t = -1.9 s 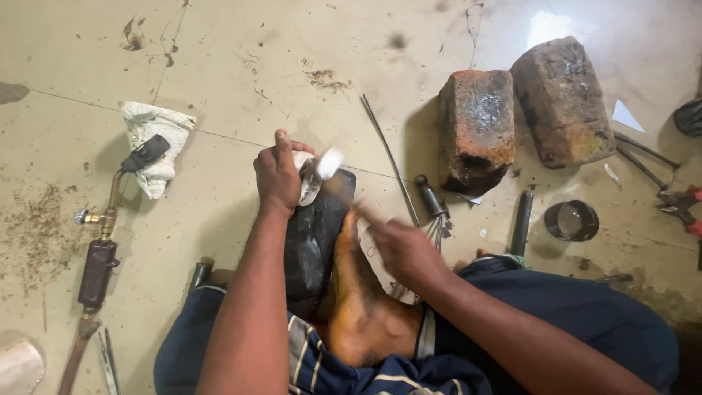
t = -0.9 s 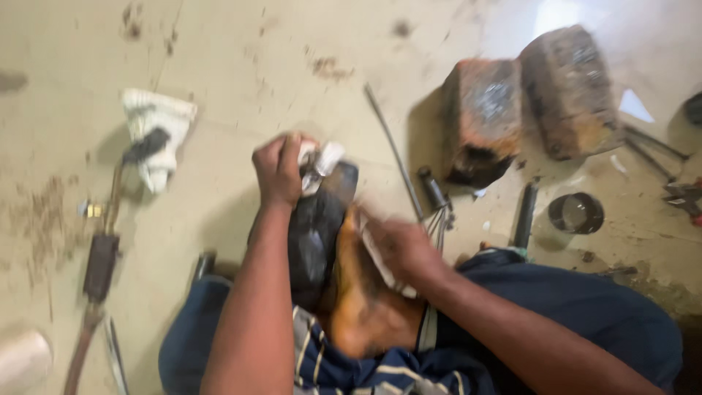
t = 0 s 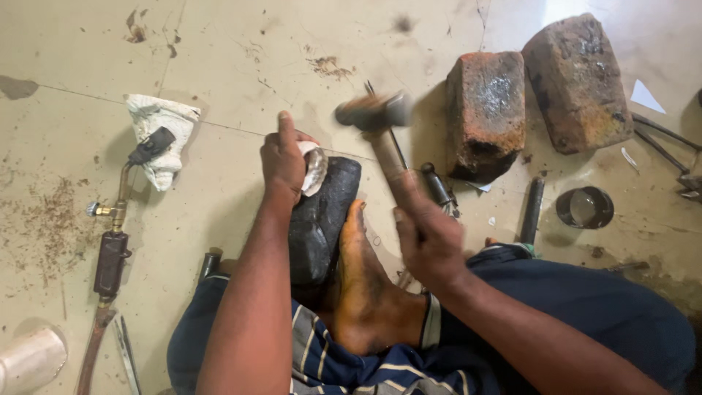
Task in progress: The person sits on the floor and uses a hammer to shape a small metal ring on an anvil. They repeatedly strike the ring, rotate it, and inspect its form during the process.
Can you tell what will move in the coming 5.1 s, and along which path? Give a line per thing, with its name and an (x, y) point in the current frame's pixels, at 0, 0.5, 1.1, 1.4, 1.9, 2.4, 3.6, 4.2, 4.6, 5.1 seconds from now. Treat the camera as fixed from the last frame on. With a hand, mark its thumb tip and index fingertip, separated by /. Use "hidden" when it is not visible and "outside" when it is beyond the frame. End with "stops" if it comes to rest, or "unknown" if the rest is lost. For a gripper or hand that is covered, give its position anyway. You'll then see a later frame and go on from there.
silver metal ring band: (313, 169) (308, 169) (305, 165) (289, 169) (350, 296) (424, 367) (453, 377) (438, 394) (436, 394) outside
wooden-handled hammer: (395, 170) (352, 195) (356, 206) (385, 206) (374, 253) stops
left hand: (284, 114)/(314, 145) (276, 120)/(307, 145) (270, 128)/(309, 143) (247, 129)/(289, 137) (277, 213)/(360, 202) (338, 313)/(390, 253) outside/(432, 361) outside/(428, 394) outside outside
right hand: (397, 210)/(399, 174) (376, 232)/(368, 201) (362, 228)/(357, 197) (414, 238)/(399, 211) (381, 354)/(389, 263) outside/(424, 316) outside/(464, 325) outside/(461, 352) outside/(463, 347) outside/(477, 343)

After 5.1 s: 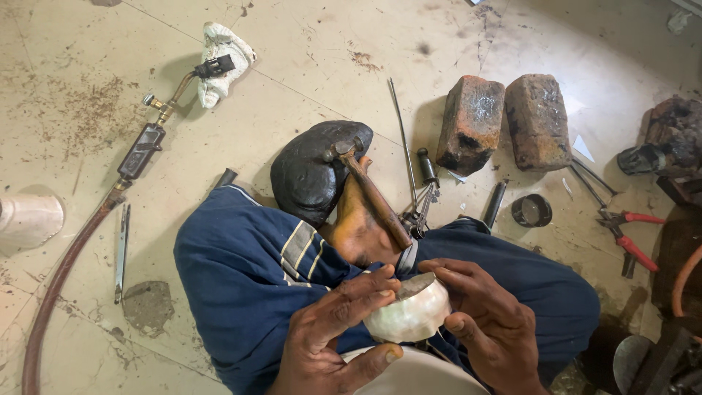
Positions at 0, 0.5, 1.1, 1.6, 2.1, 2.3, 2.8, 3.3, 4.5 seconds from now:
silver metal ring band: (407, 308) (412, 304) (410, 307) (390, 301) (392, 302) (380, 304) (383, 306) (392, 302) (408, 297)
left hand: (398, 355)/(392, 298) (397, 352)/(395, 304) (392, 347)/(383, 263) (364, 320)/(381, 267) (340, 272)/(360, 232) (366, 288)/(380, 249) (338, 262)/(385, 249) (335, 272)/(385, 245) (376, 326)/(384, 274)
right hand: (449, 316)/(440, 274) (455, 324)/(451, 279) (444, 345)/(461, 300) (447, 301)/(441, 279) (414, 311)/(408, 276) (428, 301)/(411, 275) (412, 346)/(407, 273) (382, 363)/(397, 245) (416, 307)/(439, 242)

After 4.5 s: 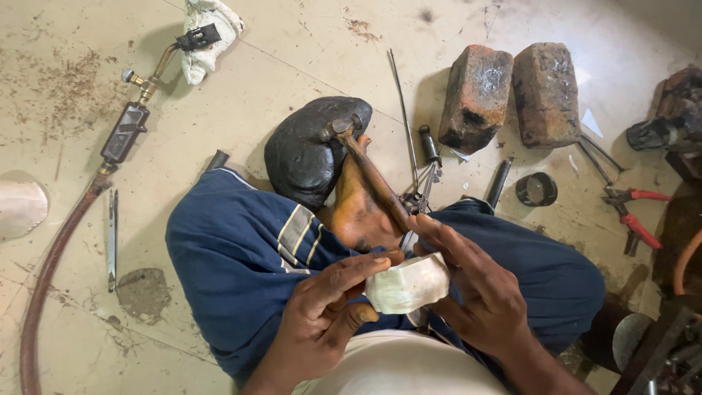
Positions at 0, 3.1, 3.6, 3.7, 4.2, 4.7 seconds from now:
silver metal ring band: (408, 284) hidden hidden (257, 145) (293, 142) (307, 148)
black metal-handled hammer: hidden (561, 301) (571, 274) (573, 268) (583, 238) (373, 147)
right hand: (417, 293)/(441, 227) (524, 329)/(546, 320) outside outside (576, 273)/(598, 247) (381, 196)/(374, 158)

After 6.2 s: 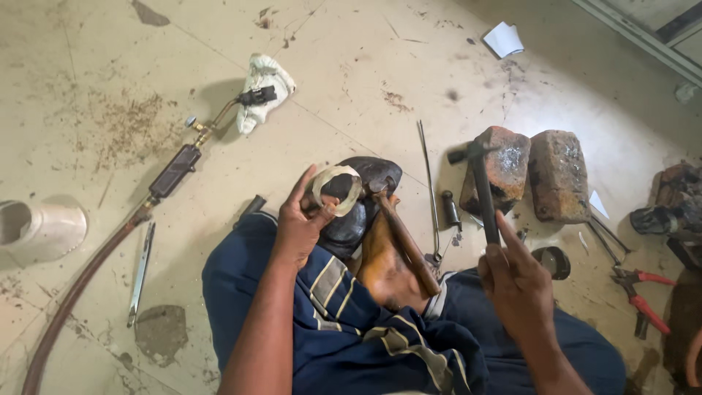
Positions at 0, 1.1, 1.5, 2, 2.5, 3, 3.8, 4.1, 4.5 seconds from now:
silver metal ring band: (337, 190) (336, 200) (339, 217) (338, 216) (340, 217) (331, 205) (347, 215) (352, 217) (355, 216)
black metal-handled hammer: (486, 203) (413, 225) (404, 226) (417, 222) (399, 228) (456, 214) (401, 232) stops
left hand: (335, 208)/(320, 173) (335, 222)/(327, 178) (332, 230)/(324, 197) (331, 234)/(322, 200) (330, 233)/(324, 203) (331, 227)/(315, 199) (354, 234)/(344, 181) (356, 240)/(353, 187) (358, 239)/(359, 189)
right hand: (489, 253)/(497, 220) (437, 272)/(435, 237) (426, 268)/(426, 236) (425, 271)/(427, 243) (420, 270)/(418, 248) (475, 262)/(473, 230) (446, 279)/(426, 240) (447, 276)/(424, 237) (449, 283)/(426, 241)

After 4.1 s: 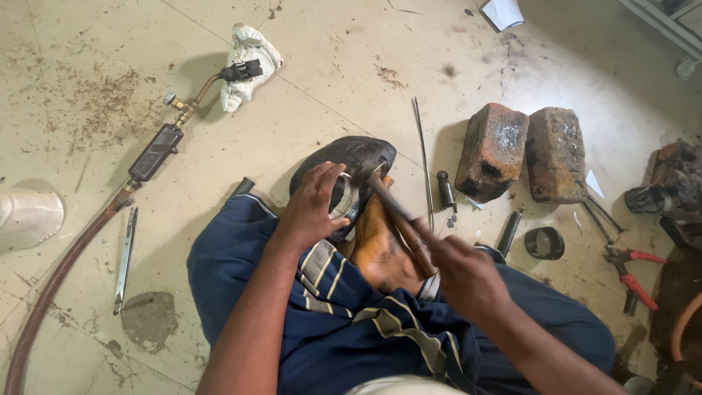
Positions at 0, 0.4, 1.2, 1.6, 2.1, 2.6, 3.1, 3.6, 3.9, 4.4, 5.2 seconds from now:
silver metal ring band: (343, 199) (346, 197) (331, 191) (333, 195) (332, 195) (332, 194) (331, 199) (332, 185) (331, 190) (330, 201) (327, 185)
black metal-handled hammer: (397, 210) (394, 213) (397, 200) (394, 201) (376, 204) (383, 198) (396, 202) (378, 208) (377, 207) (413, 204) (375, 213)
left hand: (348, 223)/(343, 167) (350, 221)/(350, 170) (343, 219)/(327, 158) (345, 226)/(338, 168) (342, 223)/(333, 167) (345, 221)/(335, 163) (343, 226)/(327, 166) (341, 212)/(323, 159) (343, 220)/(329, 163) (340, 226)/(330, 171) (313, 160)/(332, 166)
right hand: (440, 258)/(417, 219) (442, 265)/(420, 223) (435, 247)/(421, 214) (424, 258)/(404, 226) (414, 253)/(395, 213) (414, 245)/(402, 209) (433, 249)/(420, 213) (415, 251)/(400, 214) (416, 248)/(401, 214) (450, 246)/(439, 211) (405, 251)/(394, 215)

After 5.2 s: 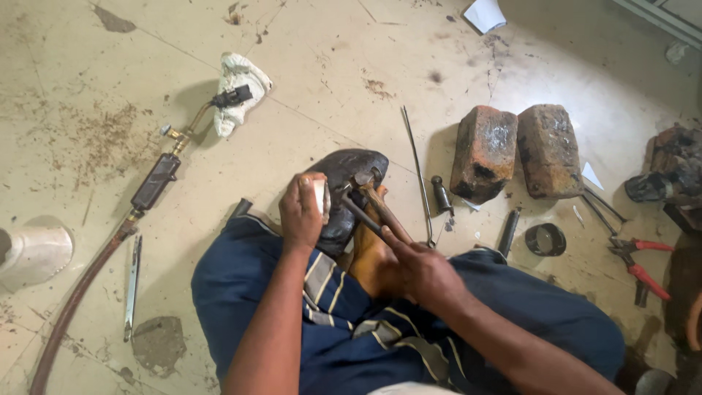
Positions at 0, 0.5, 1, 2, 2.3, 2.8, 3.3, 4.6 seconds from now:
black metal-handled hammer: (370, 223) (355, 231) (359, 233) (370, 223) (371, 214) (368, 218) (372, 213) (380, 216)
left hand: (304, 175)/(324, 179) (294, 180)/(311, 179) (306, 185)/(309, 185) (293, 182)/(304, 179) (292, 191)/(303, 184) (290, 192)/(303, 185) (303, 184)/(303, 178) (310, 171)/(324, 166)
right hand: (402, 258)/(388, 224) (393, 263)/(377, 227) (395, 272)/(376, 237) (393, 259)/(378, 225) (396, 271)/(380, 233) (398, 270)/(381, 236) (401, 256)/(390, 224) (406, 259)/(391, 223)

